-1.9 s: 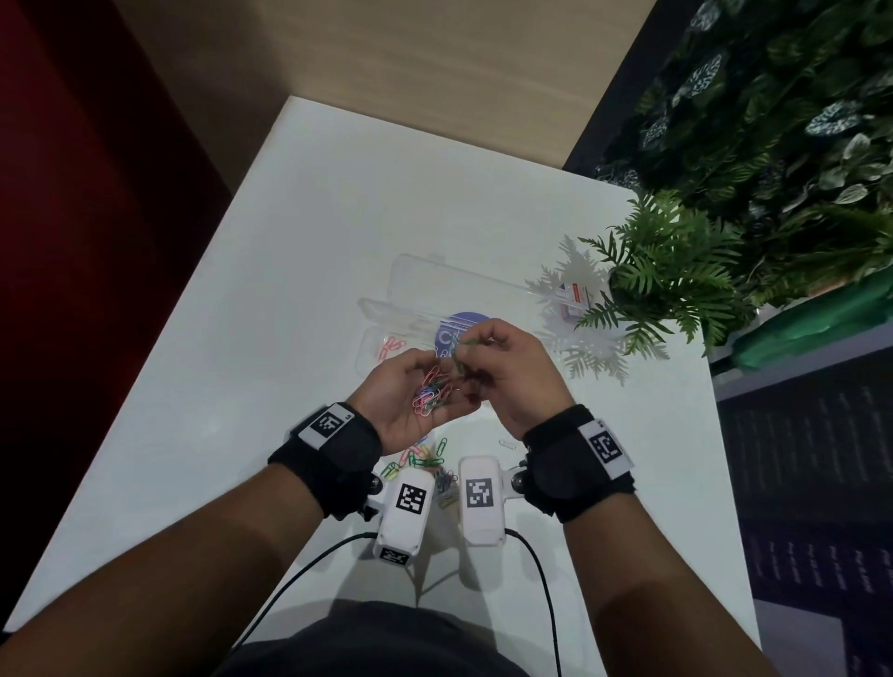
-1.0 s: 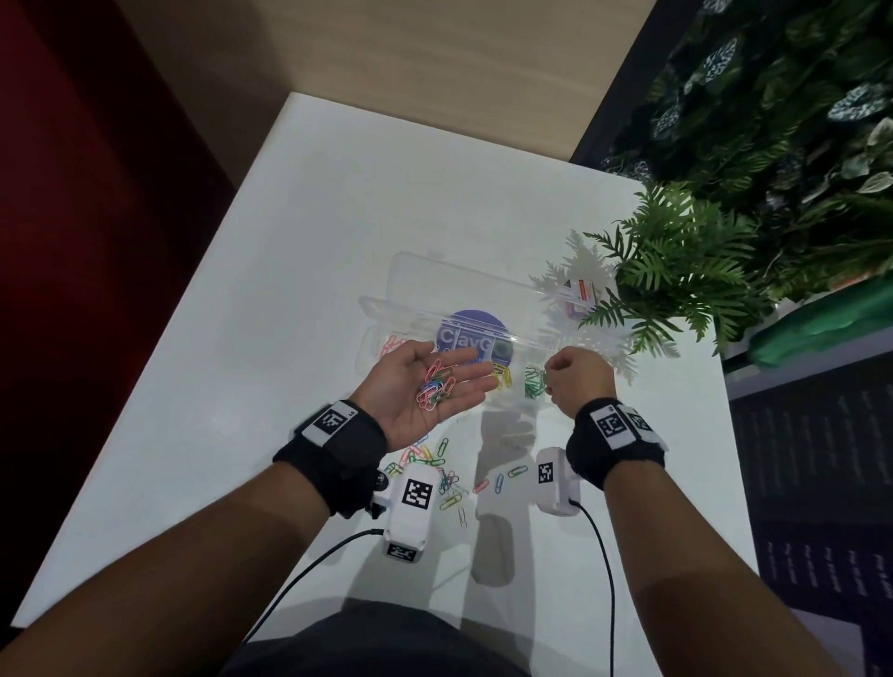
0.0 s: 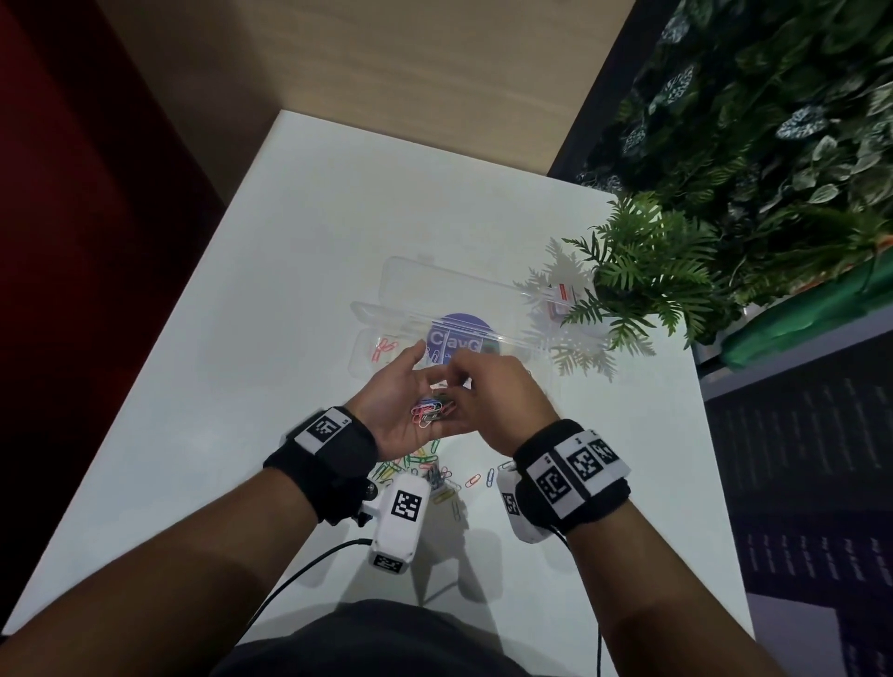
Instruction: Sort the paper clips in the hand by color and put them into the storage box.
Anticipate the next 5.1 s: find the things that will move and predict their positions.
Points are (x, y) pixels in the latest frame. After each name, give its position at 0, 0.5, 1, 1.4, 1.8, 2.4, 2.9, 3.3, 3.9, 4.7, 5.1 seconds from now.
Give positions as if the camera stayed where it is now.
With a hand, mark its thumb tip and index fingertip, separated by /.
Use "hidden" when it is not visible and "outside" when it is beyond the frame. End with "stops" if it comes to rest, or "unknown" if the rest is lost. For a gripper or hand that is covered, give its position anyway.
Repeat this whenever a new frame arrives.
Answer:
small bunch of colored paper clips: (427, 412) (417, 408) (359, 401) (356, 375) (369, 379) (389, 389) (400, 399) (396, 402) (403, 392) (382, 392) (372, 392)
left hand: (429, 342)/(478, 375) (425, 347)/(469, 377) (359, 351)/(399, 370) (354, 333)/(397, 337) (372, 333)/(414, 344) (416, 359)/(443, 356) (429, 376)/(451, 365) (427, 377)/(444, 361) (392, 320)/(441, 354) (372, 324)/(442, 364) (341, 336)/(402, 368)
right hand: (457, 384)/(454, 387) (444, 377)/(446, 374) (403, 337)/(393, 335) (390, 347)/(374, 343) (391, 373)/(372, 362) (425, 369)/(418, 363) (449, 361)/(442, 361) (471, 355)/(457, 355) (424, 395)/(411, 398) (406, 405)/(386, 401) (430, 331)/(426, 333)

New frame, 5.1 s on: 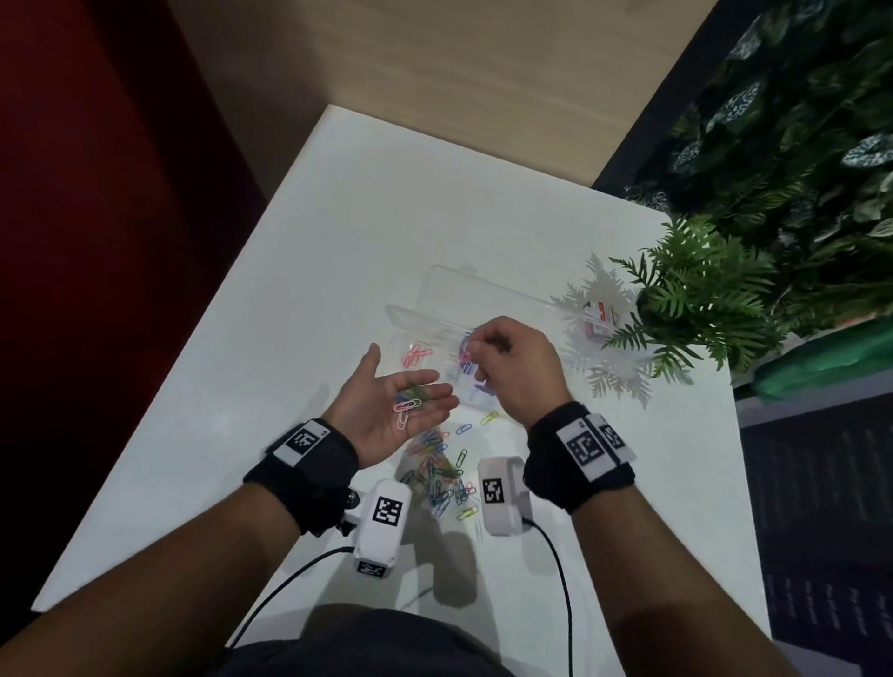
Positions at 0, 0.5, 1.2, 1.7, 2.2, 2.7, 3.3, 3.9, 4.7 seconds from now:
small bunch of colored paper clips: (407, 403) (366, 390) (405, 397) (405, 389) (406, 382) (405, 376) (407, 380) (373, 382) (406, 384)
left hand: (380, 344)/(440, 382) (334, 336)/(396, 364) (376, 332)/(446, 365) (373, 334)/(438, 362) (367, 334)/(431, 358) (376, 330)/(428, 355) (389, 329)/(449, 354) (361, 343)/(404, 362) (401, 396)/(444, 373)
right hand: (473, 348)/(469, 350) (423, 336)/(416, 337) (423, 385)/(401, 375) (407, 407)/(407, 415) (467, 376)/(463, 375) (460, 358)/(455, 351) (420, 379)/(411, 375) (439, 330)/(435, 331) (423, 392)/(404, 385)

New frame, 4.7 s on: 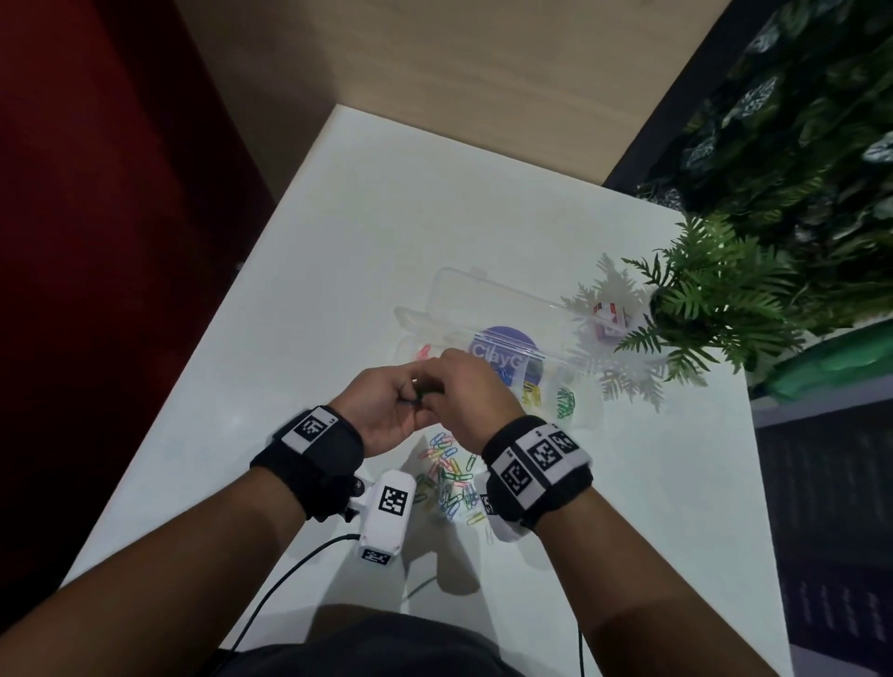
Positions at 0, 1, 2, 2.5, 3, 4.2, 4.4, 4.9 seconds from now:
left hand: (411, 402)/(454, 378) (480, 439)/(522, 408) (469, 353)/(505, 376) (467, 352)/(507, 377) (465, 358)/(487, 377) (420, 469)/(444, 436) (408, 461)/(428, 418) (426, 469)/(436, 432)
right hand: (433, 398)/(413, 390) (530, 419)/(529, 425) (589, 382)/(585, 385) (489, 415)/(478, 417) (515, 372)/(514, 381) (490, 482)/(478, 444) (516, 473)/(503, 433) (508, 502)/(487, 462)

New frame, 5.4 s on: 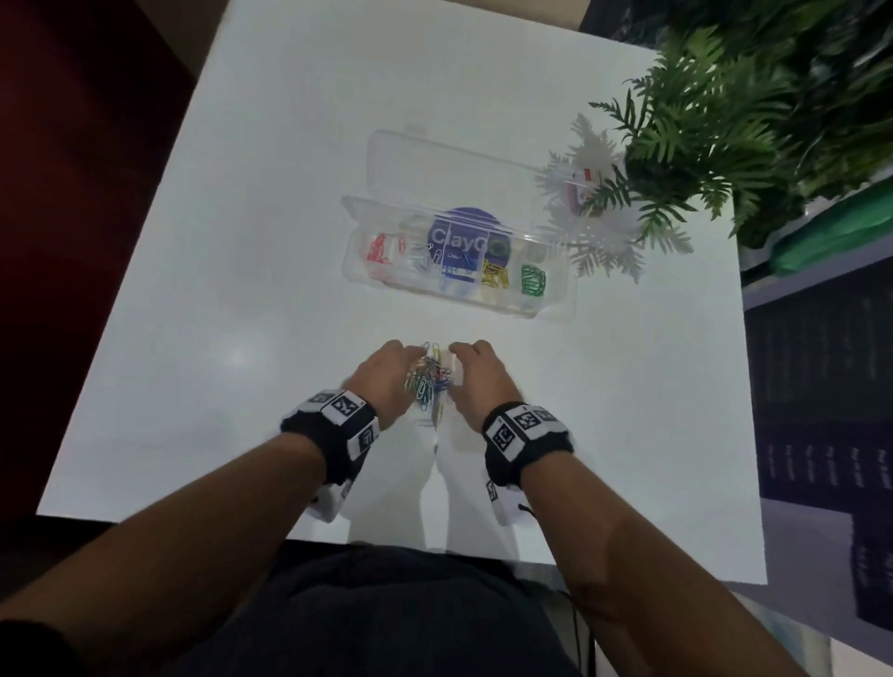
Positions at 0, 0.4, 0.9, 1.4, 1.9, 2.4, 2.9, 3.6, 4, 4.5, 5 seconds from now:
large bunch of colored paper clips: (428, 380) (422, 382) (422, 377) (450, 364) (445, 319) (463, 319) (468, 316) (411, 313) (407, 296) (419, 305) (421, 301)
left hand: (411, 389)/(423, 351) (419, 398)/(420, 352) (421, 378)/(417, 347) (379, 369)/(406, 359) (452, 304)/(476, 316) (468, 291)/(504, 294) (472, 281)/(519, 295) (413, 281)/(458, 289) (407, 264)/(457, 267) (420, 274)/(471, 278) (422, 266)/(475, 268)
right hand: (456, 386)/(450, 348) (429, 391)/(417, 345) (427, 388)/(419, 369) (456, 371)/(447, 368) (451, 330)/(428, 318) (500, 293)/(481, 283) (524, 285)/(516, 270) (481, 236)/(478, 225) (449, 268)/(438, 259) (451, 304)/(432, 298) (455, 290)/(431, 280)

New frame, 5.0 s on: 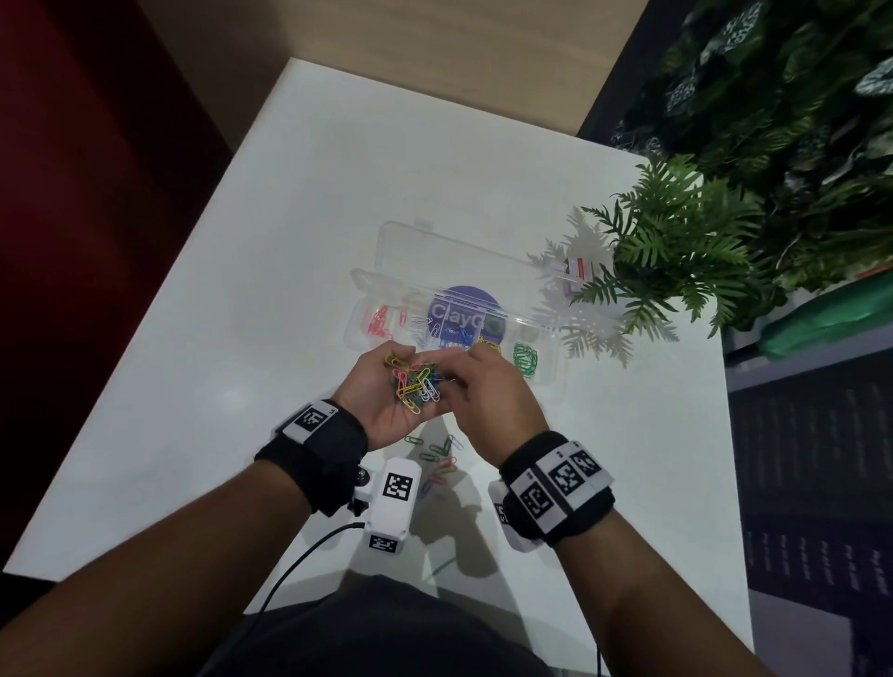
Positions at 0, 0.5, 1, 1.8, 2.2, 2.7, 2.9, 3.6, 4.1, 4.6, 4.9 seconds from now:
large bunch of colored paper clips: (414, 385) (413, 384) (402, 378) (398, 375) (409, 388) (422, 377) (422, 378) (416, 377) (415, 374) (432, 378) (433, 382)
few yellow paper clips: hidden hidden hidden hidden hidden hidden hidden hidden (411, 387) (448, 361) (461, 362)
left hand: (418, 350)/(468, 355) (416, 351)/(463, 357) (411, 351)/(451, 351) (399, 338)/(440, 349) (414, 329)/(446, 348) (415, 326)/(469, 348) (417, 326)/(468, 346) (419, 332)/(469, 346) (414, 335)/(462, 349) (449, 337)/(473, 349) (462, 347)/(467, 357)
right hand: (447, 376)/(426, 364) (438, 374)/(437, 381) (469, 347)/(465, 356) (450, 319)/(442, 324) (405, 353)/(390, 343) (450, 348)/(433, 345) (442, 363)/(431, 365) (431, 376)/(429, 379) (430, 377)/(421, 386) (462, 370)/(463, 378) (466, 367)/(475, 376)

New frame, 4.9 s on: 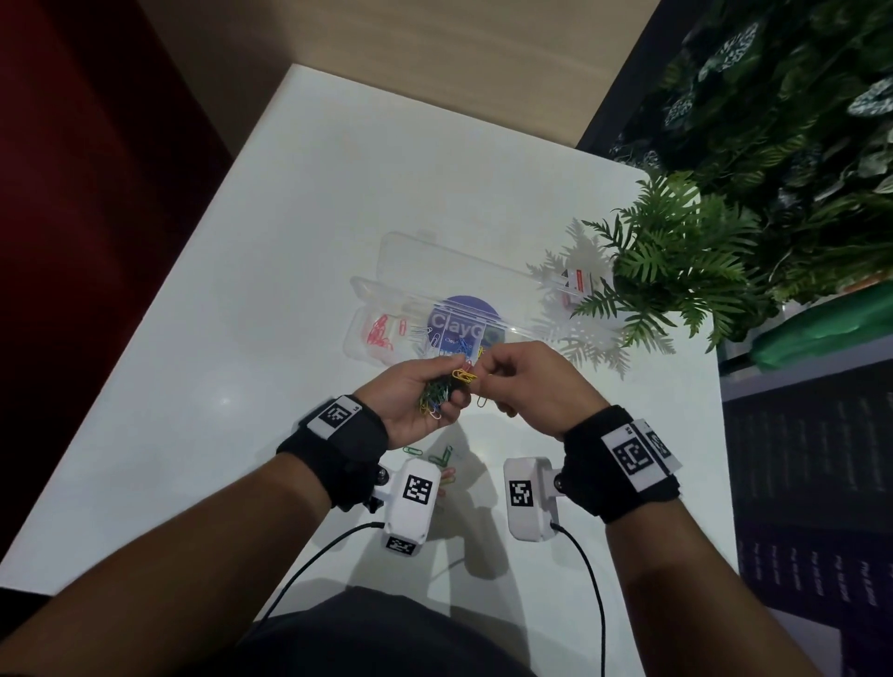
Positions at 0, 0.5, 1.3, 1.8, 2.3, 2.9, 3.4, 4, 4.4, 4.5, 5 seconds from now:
large bunch of colored paper clips: (435, 395) (423, 384) (419, 384) (376, 385) (321, 370) (394, 389) (433, 405) (437, 408) (451, 400) (449, 395) (437, 381)
few yellow paper clips: (463, 375) (494, 363) hidden hidden hidden hidden hidden hidden hidden hidden hidden
left hand: (465, 360)/(469, 371) (449, 352)/(448, 358) (443, 350)/(446, 359) (387, 336)/(409, 358) (313, 326)/(363, 337) (390, 331)/(438, 358) (430, 350)/(481, 377) (441, 352)/(490, 379) (454, 346)/(502, 373) (451, 342)/(500, 368) (437, 333)/(481, 352)
right hand: (469, 381)/(477, 390) (505, 375)/(511, 383) (460, 355)/(465, 356) (414, 352)/(412, 348) (389, 316)/(388, 315) (413, 367)/(406, 366) (452, 389)/(456, 388) (457, 390)/(457, 393) (494, 370)/(507, 364) (516, 362)/(528, 355) (545, 365)/(541, 365)

